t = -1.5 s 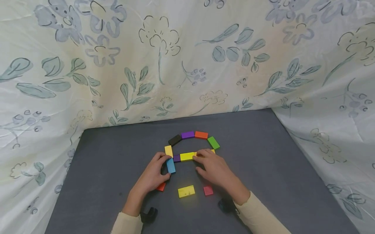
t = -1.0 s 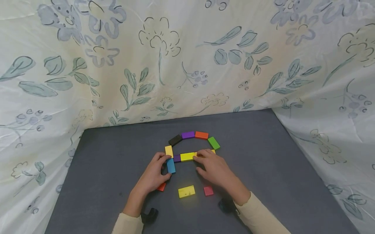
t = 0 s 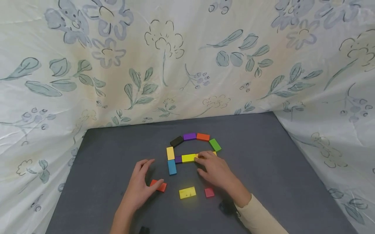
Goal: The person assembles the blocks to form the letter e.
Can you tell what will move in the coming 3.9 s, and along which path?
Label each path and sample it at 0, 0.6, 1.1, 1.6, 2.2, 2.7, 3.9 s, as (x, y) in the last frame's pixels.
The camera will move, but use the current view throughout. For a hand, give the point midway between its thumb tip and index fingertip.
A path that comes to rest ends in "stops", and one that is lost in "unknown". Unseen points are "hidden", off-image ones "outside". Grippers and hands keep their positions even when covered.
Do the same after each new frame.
orange-red rectangular block: (158, 185) (158, 185) (158, 185) (159, 187) (159, 187) (159, 186) (170, 182)
left hand: (160, 171) (157, 179) (159, 183) (161, 186) (160, 186) (161, 186) (173, 182)

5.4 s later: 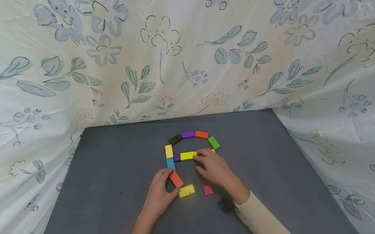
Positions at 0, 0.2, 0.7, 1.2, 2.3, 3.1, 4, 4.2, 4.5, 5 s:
left hand: (178, 180) (179, 180) (179, 180) (179, 180) (175, 187) (179, 188) (178, 190) stops
right hand: (196, 164) (196, 164) (196, 164) (196, 164) (191, 188) (190, 193) (195, 189) stops

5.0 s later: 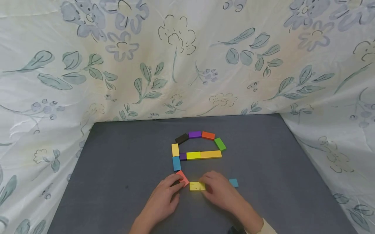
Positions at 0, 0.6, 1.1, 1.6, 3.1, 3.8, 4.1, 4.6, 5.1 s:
small blue square block: (234, 183) (234, 183) hidden hidden hidden (234, 185) (234, 185) (224, 186) (220, 188)
left hand: (184, 190) (186, 190) (194, 194) (195, 196) (198, 200) stops
right hand: (202, 189) (202, 184) (211, 190) (210, 189) (224, 180) (235, 189) (234, 188) (224, 188) (220, 191)

